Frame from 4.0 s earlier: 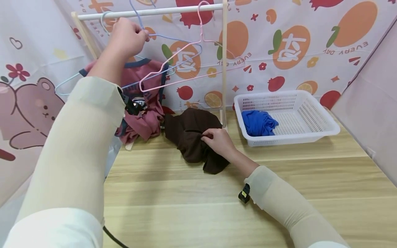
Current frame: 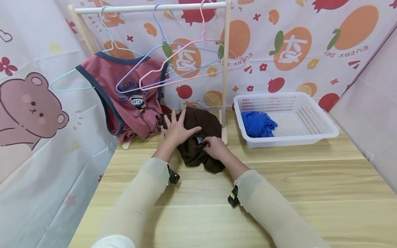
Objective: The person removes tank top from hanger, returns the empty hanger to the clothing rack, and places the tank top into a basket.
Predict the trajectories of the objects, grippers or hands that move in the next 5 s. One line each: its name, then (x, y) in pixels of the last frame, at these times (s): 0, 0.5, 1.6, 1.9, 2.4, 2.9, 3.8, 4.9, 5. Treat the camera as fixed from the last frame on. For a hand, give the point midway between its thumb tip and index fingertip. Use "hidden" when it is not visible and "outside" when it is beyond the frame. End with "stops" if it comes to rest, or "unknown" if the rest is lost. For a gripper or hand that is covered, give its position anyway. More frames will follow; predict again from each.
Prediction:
dark brown garment: (198, 136) (199, 135) (202, 137) (203, 136) (204, 137) (199, 129) (205, 134) (207, 134) (209, 131)
left hand: (182, 117) (187, 124) (189, 130) (189, 131) (186, 127) (179, 118) (192, 124) (196, 121) (197, 117)
right hand: (192, 146) (194, 147) (194, 147) (194, 147) (189, 151) (190, 139) (195, 131) (200, 125) (203, 123)

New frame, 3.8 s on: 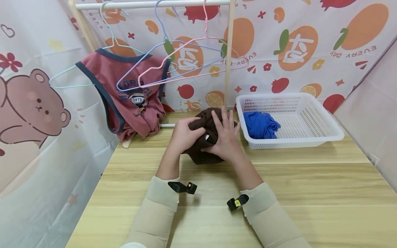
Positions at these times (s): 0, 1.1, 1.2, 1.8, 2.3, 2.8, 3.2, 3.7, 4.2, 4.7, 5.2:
dark brown garment: (206, 134) (209, 134) (211, 131) (219, 124) (216, 129) (214, 129) (213, 130) (216, 131) (221, 134) (231, 136) (243, 131)
left hand: (194, 124) (197, 121) (199, 117) (201, 110) (204, 114) (204, 115) (202, 114) (204, 114) (207, 116) (216, 118) (228, 113)
right hand: (196, 131) (201, 125) (204, 123) (214, 116) (207, 119) (205, 119) (204, 120) (209, 113) (213, 116) (222, 121) (234, 115)

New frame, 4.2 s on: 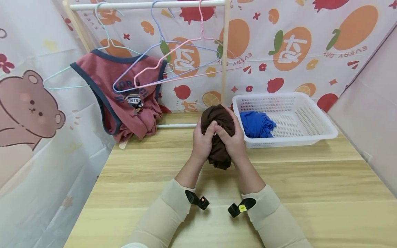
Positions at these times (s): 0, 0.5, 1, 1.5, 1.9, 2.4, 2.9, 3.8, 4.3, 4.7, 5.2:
dark brown garment: (218, 134) (228, 136) (241, 131) (276, 112) (285, 111) (285, 115) (278, 122) (275, 121) stops
left hand: (204, 116) (213, 118) (225, 113) (249, 116) (260, 127) (262, 133) stops
right hand: (210, 115) (219, 120) (231, 114) (269, 93) (279, 93) (274, 103) (263, 115) (256, 119) stops

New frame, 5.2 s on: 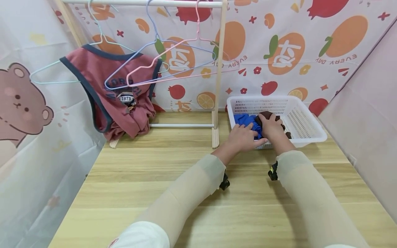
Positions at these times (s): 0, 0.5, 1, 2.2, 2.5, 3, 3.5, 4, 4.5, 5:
dark brown garment: (269, 121) (270, 122) (270, 122) (274, 124) stops
left hand: (253, 138) (253, 138) (253, 138) (247, 133) (241, 135) (229, 139) (201, 133) (177, 126) (127, 107) (83, 55)
right hand: (251, 121) (251, 123) (251, 122) (250, 117) (243, 116) (223, 103) (209, 81) (207, 80) (206, 83) (206, 84)

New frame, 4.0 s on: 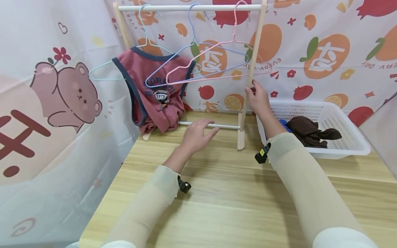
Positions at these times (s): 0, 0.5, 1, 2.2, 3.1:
left hand: (206, 125) (164, 104) (132, 56) (138, 35) (136, 46)

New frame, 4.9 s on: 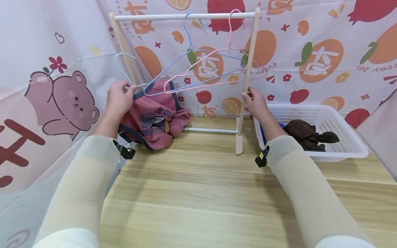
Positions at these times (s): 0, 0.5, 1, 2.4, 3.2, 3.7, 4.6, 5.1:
pink tank top with navy trim: (153, 116) (154, 122) (159, 126) (189, 139) (196, 140) (196, 142) (200, 144) (204, 143)
light turquoise hanger: (134, 94) (138, 104) (145, 113) (198, 132) (216, 136) (216, 137) (209, 136) (205, 133)
left hand: (123, 87) (125, 100) (132, 108) (190, 130) (207, 133) (207, 135) (200, 132) (196, 130)
right hand: (233, 89) (239, 91) (234, 102) (237, 119) (224, 134) (225, 136) (234, 134) (243, 130)

